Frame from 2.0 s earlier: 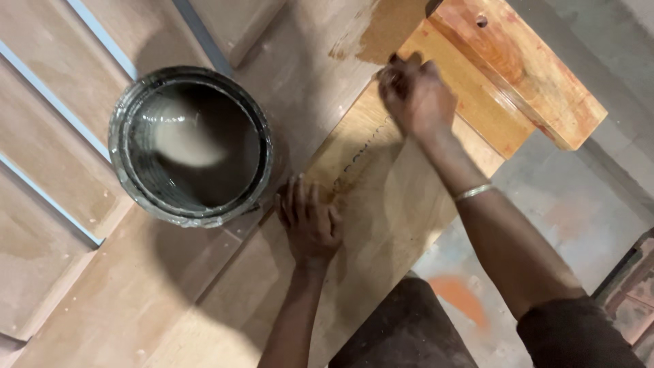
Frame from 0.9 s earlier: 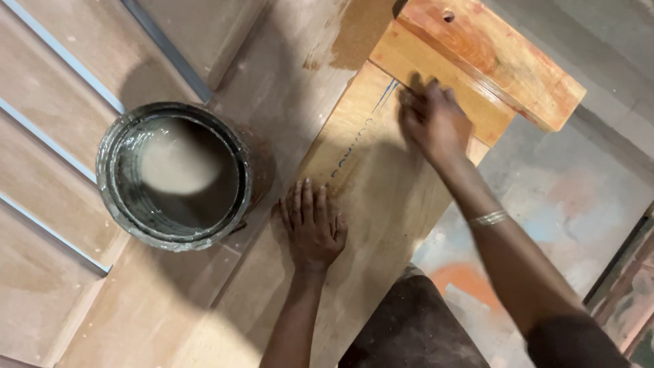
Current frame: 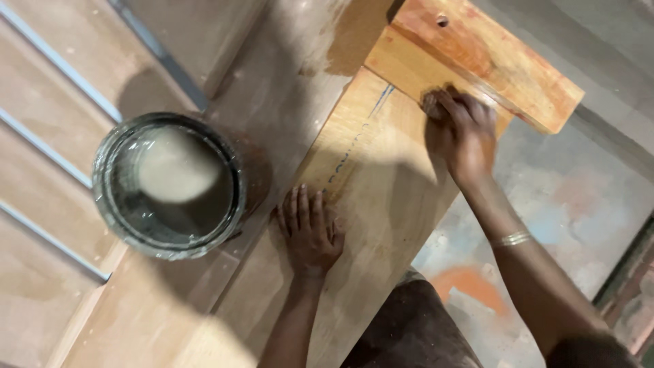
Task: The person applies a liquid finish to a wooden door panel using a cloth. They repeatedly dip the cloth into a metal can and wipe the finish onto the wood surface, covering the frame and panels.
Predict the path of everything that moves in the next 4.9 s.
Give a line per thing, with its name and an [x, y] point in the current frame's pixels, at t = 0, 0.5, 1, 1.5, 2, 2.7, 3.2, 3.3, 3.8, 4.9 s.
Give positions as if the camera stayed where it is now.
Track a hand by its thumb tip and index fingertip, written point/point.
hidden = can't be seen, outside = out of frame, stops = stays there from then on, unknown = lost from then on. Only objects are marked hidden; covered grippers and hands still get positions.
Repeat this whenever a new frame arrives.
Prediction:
wadded brown cloth: [441, 104] [309, 185] [340, 125] [259, 243] outside outside outside outside outside outside
left hand: [335, 218]/[317, 191] [281, 269]/[264, 242] [230, 327]/[207, 315] [227, 335]/[203, 318] outside outside outside outside outside outside
right hand: [448, 123]/[442, 96] [300, 208]/[288, 189] [352, 140]/[338, 134] [271, 253]/[252, 253] outside outside outside outside outside outside

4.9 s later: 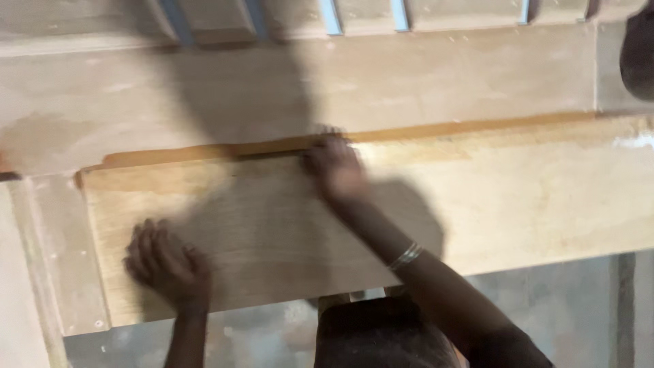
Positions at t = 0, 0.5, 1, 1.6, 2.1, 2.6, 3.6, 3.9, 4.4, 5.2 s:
wadded brown cloth: [323, 149] [596, 132] [544, 123] [150, 162] [121, 314] [135, 199] [110, 314] [262, 306] [607, 242] outside
left hand: [191, 237]/[167, 220] [407, 193]/[395, 166] [409, 192]/[396, 166] [173, 275]/[153, 264] [38, 355]/[5, 355] [52, 305]/[29, 288] [18, 317]/[1, 288] [55, 302]/[15, 288] [461, 203]/[461, 173] [562, 188]/[553, 153]
right hand: [328, 153]/[326, 145] [594, 135]/[591, 125] [539, 132]/[535, 117] [154, 181]/[132, 166] [141, 327]/[105, 324] [146, 236]/[138, 215] [129, 331]/[99, 328] [289, 323]/[252, 311] [606, 260]/[616, 235] outside

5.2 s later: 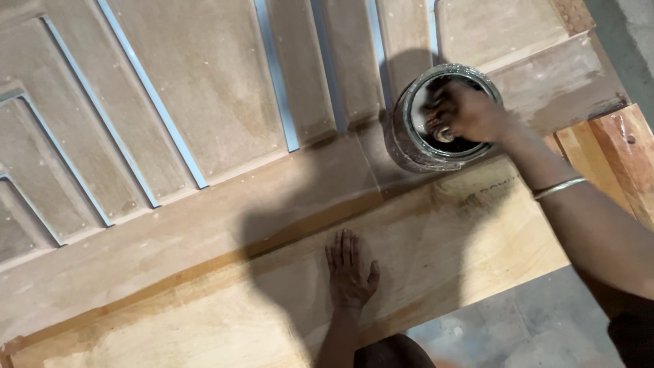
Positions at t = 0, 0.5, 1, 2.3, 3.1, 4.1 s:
wadded brown cloth: [439, 121] [480, 98] [432, 283] [431, 291] outside [563, 202]
left hand: [373, 260]/[353, 234] [369, 263]/[355, 236] [363, 261]/[358, 236] [362, 264]/[356, 237] outside [332, 327]/[329, 307]
right hand: [446, 117]/[440, 98] [496, 107]/[485, 79] [440, 286]/[443, 261] [434, 306]/[422, 291] outside [561, 221]/[557, 200]

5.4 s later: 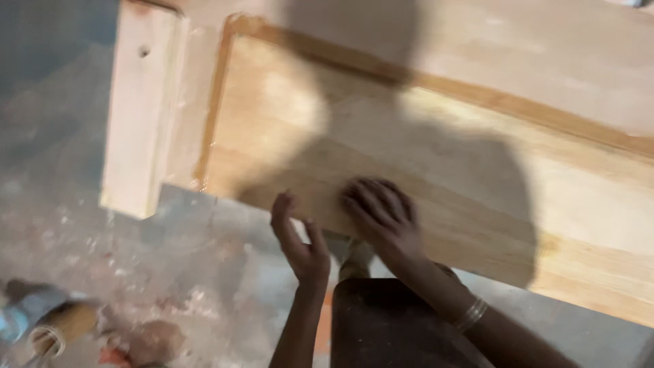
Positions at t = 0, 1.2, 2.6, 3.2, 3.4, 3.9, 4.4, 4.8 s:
wadded brown cloth: [365, 196] [561, 198] outside [604, 174] [454, 123] [322, 95] [397, 107] [244, 60]
left hand: [308, 218]/[292, 198] [490, 202]/[487, 183] [572, 220]/[572, 198] [504, 201]/[502, 179] [424, 189]/[416, 168] [326, 178]/[311, 160] [324, 175]/[312, 157] [281, 191]/[265, 176]
right hand: [362, 221]/[352, 196] [551, 220]/[555, 192] outside [590, 192]/[598, 169] [446, 151]/[447, 124] [332, 120]/[320, 96] [392, 127]/[385, 111] [266, 92]/[242, 74]

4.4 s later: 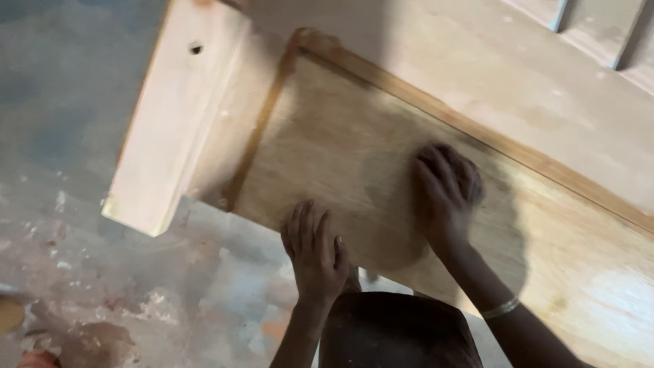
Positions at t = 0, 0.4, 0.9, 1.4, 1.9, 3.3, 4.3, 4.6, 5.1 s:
wadded brown cloth: [437, 164] [252, 80] [259, 62] [236, 131] [214, 146] [268, 1] outside outside outside
left hand: [338, 236]/[326, 211] [284, 251]/[265, 230] [141, 177]/[124, 154] [145, 171]/[150, 144] [147, 163]/[136, 132] [166, 169]/[160, 141] [228, 99]/[206, 67] [231, 99]/[206, 67] [246, 114]/[213, 75]
right hand: [426, 185]/[422, 166] [276, 122]/[247, 97] [263, 100]/[243, 86] [246, 160]/[228, 151] [231, 158]/[201, 149] [271, 44]/[266, 9] [256, 20]/outside [256, 25]/outside [235, 25]/outside

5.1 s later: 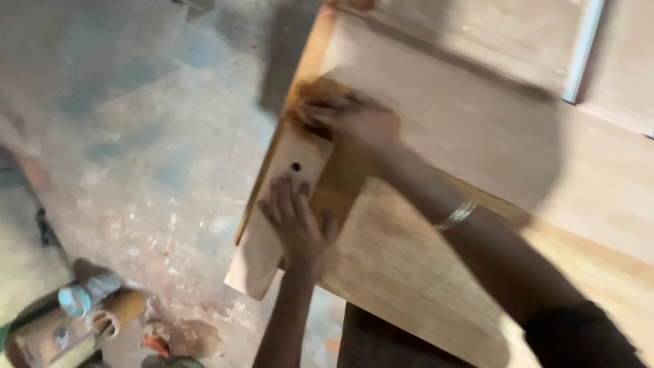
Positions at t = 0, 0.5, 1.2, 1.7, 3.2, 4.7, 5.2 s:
metal can of finish: hidden hidden outside outside outside [515, 131] [515, 131]
wadded brown cloth: [317, 114] outside outside outside outside [526, 219] [295, 230]
left hand: [330, 216]/[306, 189] [441, 239]/[434, 208] outside outside outside [425, 124]/[410, 94] [227, 239]/[242, 235]
right hand: [326, 157]/[306, 118] [646, 295]/outside outside outside outside [565, 247]/[541, 198] [297, 244]/[295, 217]

